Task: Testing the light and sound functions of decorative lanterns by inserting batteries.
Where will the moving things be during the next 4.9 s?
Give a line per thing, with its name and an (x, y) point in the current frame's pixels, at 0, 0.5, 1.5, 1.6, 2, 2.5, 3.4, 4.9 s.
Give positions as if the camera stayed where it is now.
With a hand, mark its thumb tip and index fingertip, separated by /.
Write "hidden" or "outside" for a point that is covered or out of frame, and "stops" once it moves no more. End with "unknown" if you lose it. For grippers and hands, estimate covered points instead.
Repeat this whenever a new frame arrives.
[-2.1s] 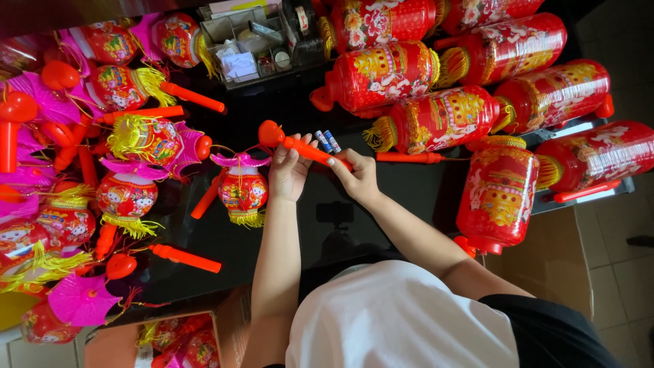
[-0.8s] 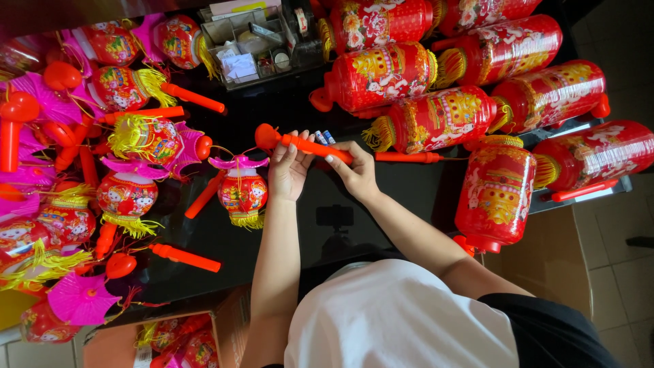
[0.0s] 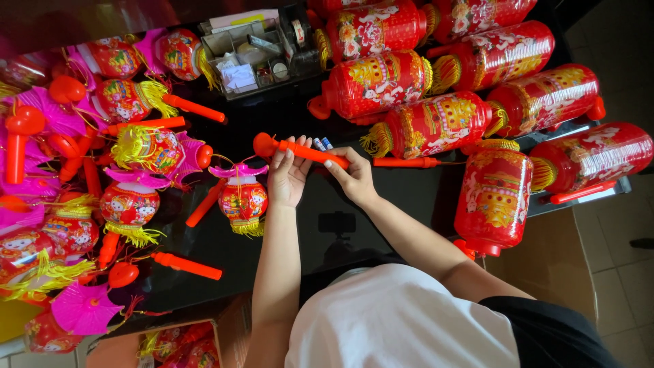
red tubular lantern handle: (313, 154) (313, 154) (314, 153) (315, 153) (319, 153) (309, 150) (289, 154) (294, 157)
left hand: (289, 150)/(291, 136) (289, 149)/(291, 136) (288, 150)/(290, 137) (288, 150)/(290, 137) (285, 150)/(288, 138) (307, 153)/(302, 140) (279, 147)/(288, 149) (285, 146)/(298, 150)
right hand: (327, 160)/(326, 152) (333, 158)/(329, 151) (330, 160)/(329, 148) (333, 158)/(331, 145) (335, 157)/(334, 147) (323, 164)/(320, 149) (315, 151)/(316, 133) (333, 143)/(328, 120)

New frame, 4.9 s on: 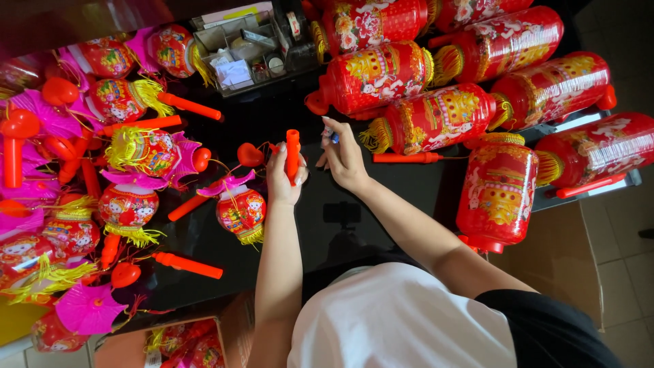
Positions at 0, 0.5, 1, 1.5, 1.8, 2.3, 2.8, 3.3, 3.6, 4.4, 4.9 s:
red tubular lantern handle: (292, 155) (311, 160) (309, 159) (300, 156) (298, 156) (302, 157) (302, 157) (303, 156) (305, 157) (319, 159) (330, 164)
blue and white AA battery: (335, 138) (332, 128) (321, 141) hidden hidden hidden hidden hidden hidden hidden hidden
blue and white AA battery: (326, 137) (326, 137) (329, 140) (331, 142) (332, 143) (320, 139) (328, 139) (328, 147) (333, 137) (344, 140) (330, 135)
left hand: (283, 144)/(296, 149) (304, 150)/(305, 155) (302, 150)/(303, 155) (292, 146)/(296, 149) (291, 145)/(296, 150) (294, 145)/(298, 149) (295, 146)/(299, 150) (296, 146)/(299, 151) (298, 145)/(301, 151) (317, 155)/(310, 160) (330, 163)/(315, 165)
right hand: (332, 141)/(325, 118) (341, 127)/(343, 115) (329, 139)/(320, 135) (316, 151)/(319, 141) (323, 151)/(327, 129) (325, 144)/(321, 124) (328, 139)/(322, 119) (327, 135)/(329, 128) (338, 127)/(337, 118) (339, 135)/(337, 132) (336, 144)/(333, 143)

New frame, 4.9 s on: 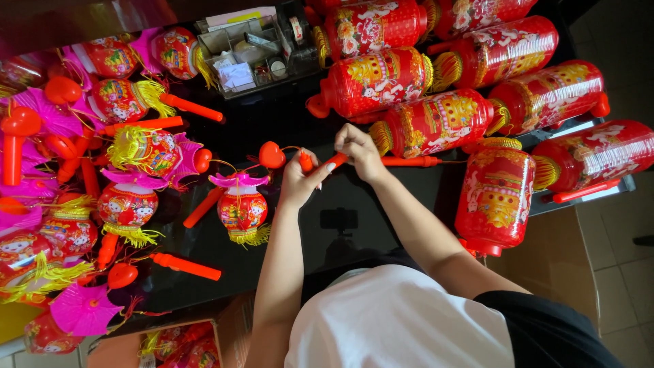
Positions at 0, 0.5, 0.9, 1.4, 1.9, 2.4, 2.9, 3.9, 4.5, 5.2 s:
red tubular lantern handle: (330, 166) (312, 157) (328, 150) (311, 159) (309, 156) (312, 153) (315, 156) stops
blue and white AA battery: (334, 134) (321, 129) (330, 122) hidden hidden hidden hidden hidden hidden hidden
left hand: (330, 165)/(315, 167) (300, 150)/(304, 153) (289, 145)/(291, 134) (290, 147)/(290, 134) (289, 146)/(286, 132) (300, 144)/(291, 139) (305, 147)/(300, 134) (298, 148)/(295, 132) (305, 151)/(300, 134) (308, 151)/(304, 137)
right hand: (337, 146)/(334, 145) (312, 158)/(308, 150) (324, 146)/(320, 145) (308, 166)/(308, 157) (310, 162)/(307, 150) (310, 162)/(309, 149) (313, 162)/(312, 149) (316, 167)/(314, 156) stops

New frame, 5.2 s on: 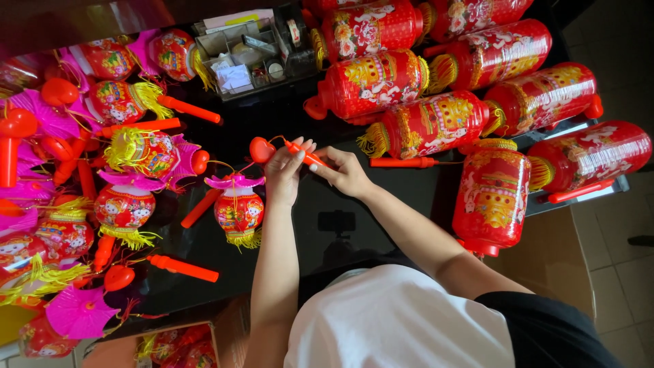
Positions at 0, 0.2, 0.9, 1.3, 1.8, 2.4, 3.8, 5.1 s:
red tubular lantern handle: (315, 159) (311, 162) (313, 158) (312, 158) (317, 164) (316, 160) (321, 168) (323, 171)
right hand: (312, 166)/(310, 160) (314, 156)/(314, 174) (314, 160)/(309, 156) (316, 159)/(315, 154) (318, 157)/(310, 156) (313, 167)/(314, 161) (316, 159)/(316, 157) (319, 156)/(311, 168)

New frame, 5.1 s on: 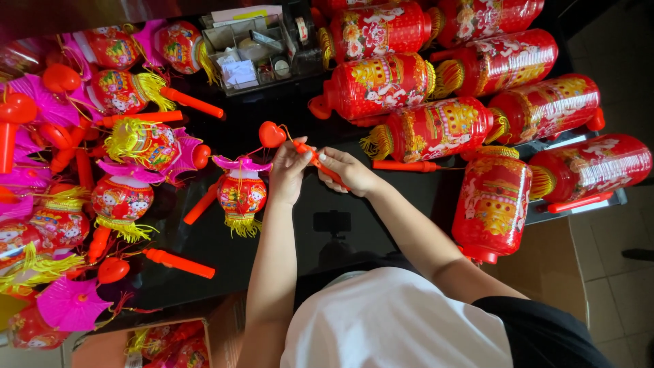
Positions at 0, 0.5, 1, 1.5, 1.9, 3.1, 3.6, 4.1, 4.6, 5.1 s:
small round red lantern with pink roof: (241, 193) (241, 193) (241, 193) (241, 193) (241, 193) (241, 193) (241, 193) (241, 193) (241, 193) (255, 184)
left hand: (309, 153)/(303, 137) (309, 154)/(304, 138) (309, 153)/(306, 134) (309, 149)/(308, 140) (310, 149)/(308, 140) (314, 149)/(313, 143) (313, 151)/(317, 144) (317, 157)/(317, 147) (305, 168)/(293, 152) (278, 180)/(223, 164)

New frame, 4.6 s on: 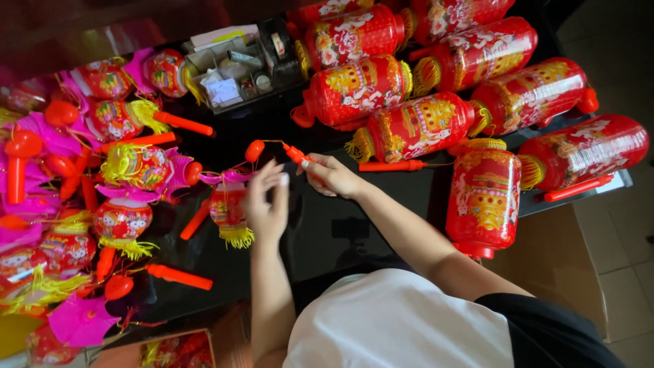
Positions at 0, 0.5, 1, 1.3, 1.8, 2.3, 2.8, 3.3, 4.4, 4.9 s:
small round red lantern with pink roof: (229, 204) (238, 196) (262, 198) (260, 199) (262, 199) (262, 199) (251, 181) (258, 179) (279, 224) (272, 206)
red tubular lantern handle: (308, 167) (317, 172) (321, 163) (315, 163) (315, 163) (313, 163) (309, 176) (305, 153) (329, 199) (335, 191)
left hand: (284, 177)/(271, 162) (260, 190)/(208, 179) (250, 199)/(236, 174) (246, 202)/(237, 172) (248, 203)/(240, 178) (247, 203)/(237, 177) (276, 197)/(227, 177) (273, 183)/(232, 185) (285, 240)/(274, 268) (269, 205)/(227, 189)
right hand: (303, 161)/(304, 175) (306, 164)/(300, 170) (318, 150)/(306, 157) (313, 149)/(303, 157) (312, 149)/(302, 157) (310, 150)/(300, 157) (302, 186)/(303, 168) (311, 190)/(306, 162) (337, 231)/(327, 212) (332, 172)/(319, 179)

